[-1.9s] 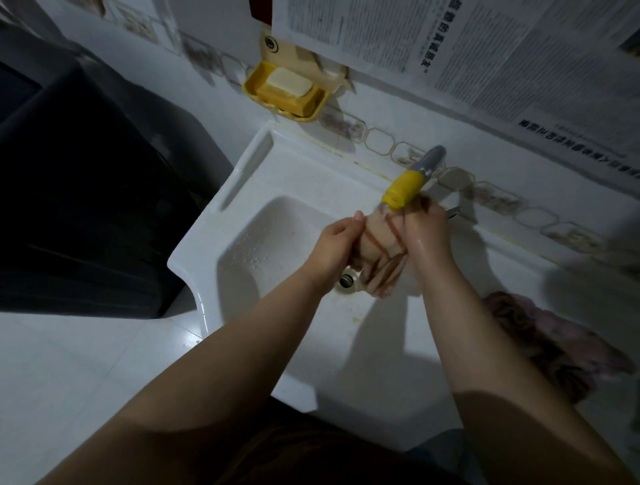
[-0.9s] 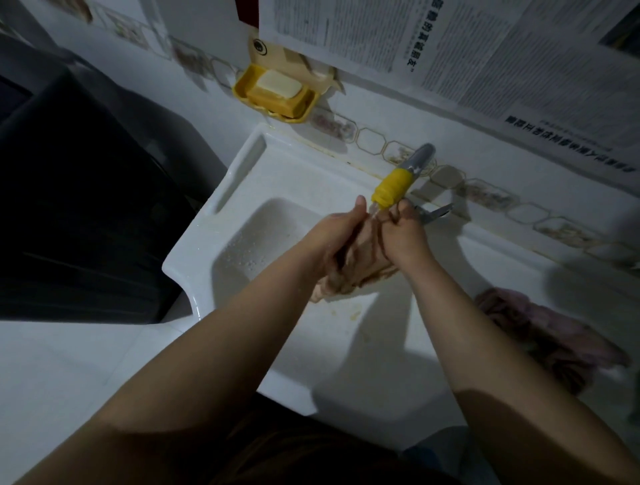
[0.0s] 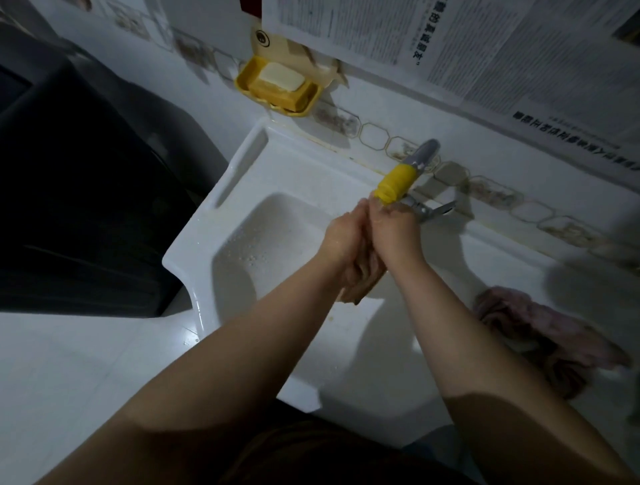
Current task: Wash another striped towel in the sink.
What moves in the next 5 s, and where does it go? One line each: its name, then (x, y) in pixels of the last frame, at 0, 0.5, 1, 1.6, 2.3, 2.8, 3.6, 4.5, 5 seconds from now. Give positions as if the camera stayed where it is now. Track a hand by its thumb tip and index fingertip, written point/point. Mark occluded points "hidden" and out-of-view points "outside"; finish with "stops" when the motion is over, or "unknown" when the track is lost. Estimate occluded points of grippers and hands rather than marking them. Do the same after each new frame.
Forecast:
beige towel with reddish stripes: (366, 270) (348, 272) (366, 254) (366, 273) (364, 253) (363, 241) (365, 259) (379, 261) (381, 237)
left hand: (367, 199)/(381, 225) (362, 200)/(373, 225) (356, 192)/(370, 227) (371, 210)/(375, 227) (361, 180)/(361, 212) (347, 203)/(357, 218) (371, 215)/(378, 215) (372, 204)/(378, 240) (356, 214)/(359, 227)
right hand: (371, 194)/(366, 217) (363, 199)/(359, 227) (387, 193)/(379, 209) (376, 195)/(372, 217) (351, 216)/(353, 237) (375, 193)/(370, 208) (370, 199)/(349, 220) (384, 196)/(377, 221) (383, 188)/(375, 201)

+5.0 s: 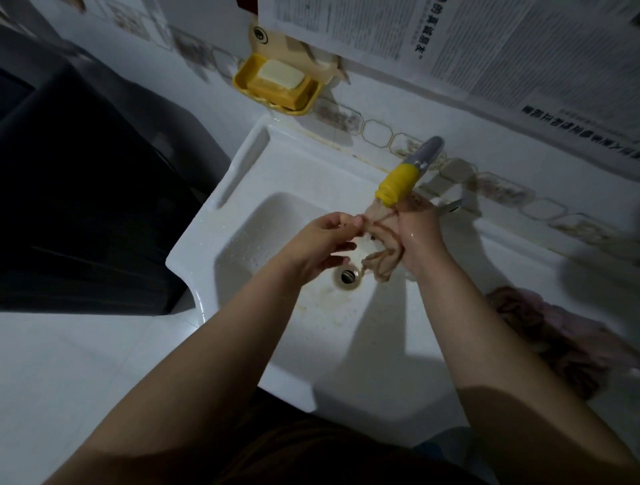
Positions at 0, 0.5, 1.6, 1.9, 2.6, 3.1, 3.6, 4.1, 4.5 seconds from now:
beige towel with reddish stripes: (384, 238) (377, 246) (359, 264) (354, 249) (361, 241) (358, 280) (352, 258) (359, 255) (366, 273)
left hand: (358, 214)/(361, 228) (331, 213)/(354, 238) unknown
right hand: (386, 188)/(377, 201) (362, 203)/(354, 215) (373, 195)/(370, 218) (364, 199)/(354, 199) (376, 197)/(370, 216) (376, 201)/(366, 226) (366, 219)/(357, 239) (364, 199)/(360, 231) (377, 196)/(370, 218)

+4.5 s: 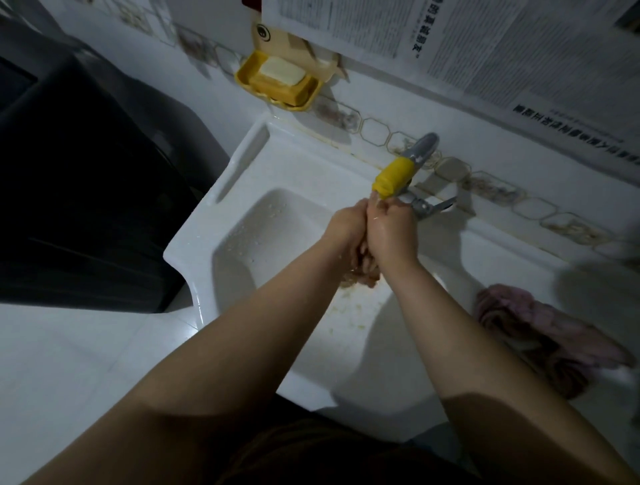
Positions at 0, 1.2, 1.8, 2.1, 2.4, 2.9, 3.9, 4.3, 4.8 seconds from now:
beige towel with reddish stripes: (362, 266) (387, 229) (361, 213) (367, 252) (374, 235) (355, 235) (367, 244) (365, 260) (362, 252)
left hand: (367, 201)/(377, 222) (329, 195)/(376, 228) (335, 194)/(363, 199) (354, 212)/(381, 215) (360, 206)/(384, 210) (350, 202)/(379, 210) (347, 187)/(364, 234) (367, 196)/(380, 221) (355, 192)/(373, 211)
right hand: (374, 190)/(366, 212) (381, 192)/(377, 192) (373, 190)/(374, 208) (366, 185)/(365, 206) (384, 178)/(379, 196) (360, 187)/(358, 209) (381, 185)/(365, 195) (365, 189)/(362, 210) (380, 246)/(372, 248)

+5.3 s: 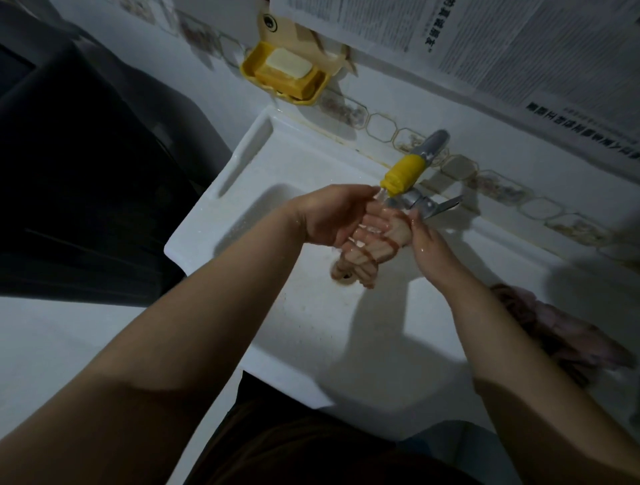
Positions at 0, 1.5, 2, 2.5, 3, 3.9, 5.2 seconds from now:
beige towel with reddish stripes: (374, 243) (355, 242) (354, 211) (370, 240) (373, 237) (367, 211) (366, 219)
left hand: (381, 197)/(398, 223) (344, 194)/(329, 210) (322, 221)/(326, 228) (337, 229)/(342, 212) (367, 242)/(378, 226) (326, 210)/(342, 215) (345, 229)/(344, 235)
right hand: (408, 205)/(381, 212) (376, 268)/(367, 255) (356, 218)/(352, 207) (414, 248)/(404, 250) (386, 214)/(365, 221) (378, 190)/(376, 207) (408, 177)/(408, 189)

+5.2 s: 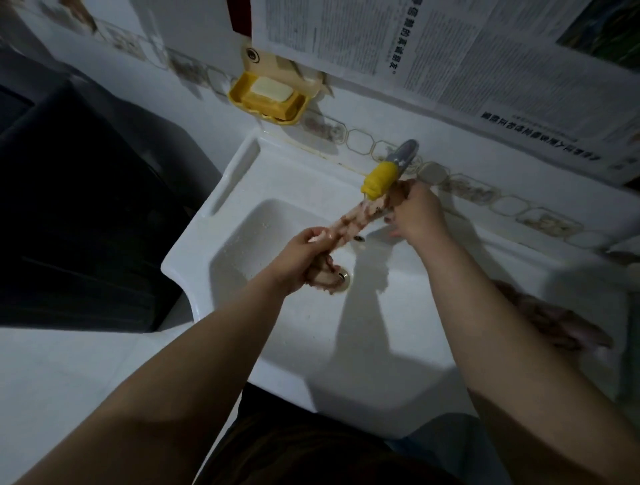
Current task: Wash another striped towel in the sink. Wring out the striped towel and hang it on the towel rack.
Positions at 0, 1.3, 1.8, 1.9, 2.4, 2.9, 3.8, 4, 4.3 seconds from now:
beige towel with reddish stripes: (352, 224) (356, 226) (349, 223) (356, 229) (363, 235) (333, 275) (313, 257) (311, 256) (331, 281)
left hand: (333, 234)/(332, 241) (344, 216)/(363, 221) (333, 216)/(343, 223) (341, 213)/(351, 230) (335, 240)/(314, 243) (279, 281)/(264, 279) (316, 301)/(332, 283) (316, 290)/(327, 281) (325, 307)/(319, 295)
right hand: (386, 183)/(387, 194) (360, 183)/(356, 183) (366, 183)/(369, 201) (381, 181)/(371, 199) (389, 194)/(428, 194) (384, 271)/(392, 278) (330, 248)/(330, 216) (342, 276)/(332, 230) (339, 279)/(341, 257)

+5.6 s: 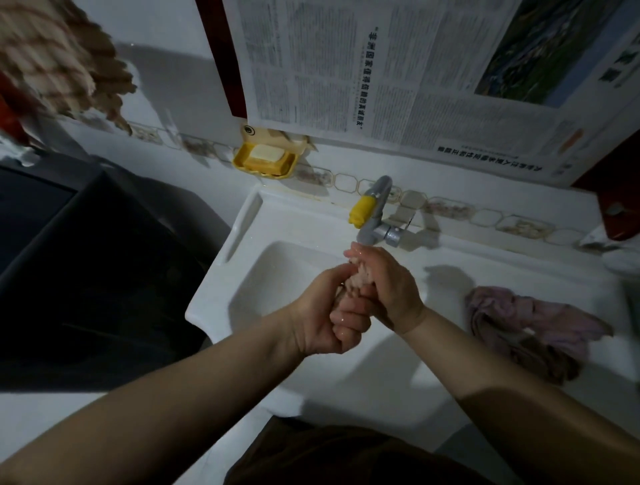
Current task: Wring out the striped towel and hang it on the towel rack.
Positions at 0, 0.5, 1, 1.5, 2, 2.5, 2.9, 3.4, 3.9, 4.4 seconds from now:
beige towel with reddish stripes: (356, 282) (338, 294) (329, 282) (304, 288) (288, 262) (304, 291) (308, 302) (311, 309) (277, 267) (164, 187)
left hand: (367, 271)/(364, 296) (329, 297)/(325, 284) (334, 274)/(347, 257) (310, 294)/(316, 267) (294, 255)/(284, 264) (296, 255)/(308, 309) (312, 276)/(314, 287) (325, 286)/(317, 279) (274, 254)/(282, 275) (149, 184)/(152, 185)
right hand: (350, 270)/(339, 249) (342, 291)/(346, 295) (311, 296)/(336, 292) (296, 290)/(308, 293) (293, 273)/(287, 229) (314, 275)/(315, 275) (311, 317)/(316, 321) (306, 331)/(314, 323) (282, 266)/(298, 238) (199, 196)/(198, 198)

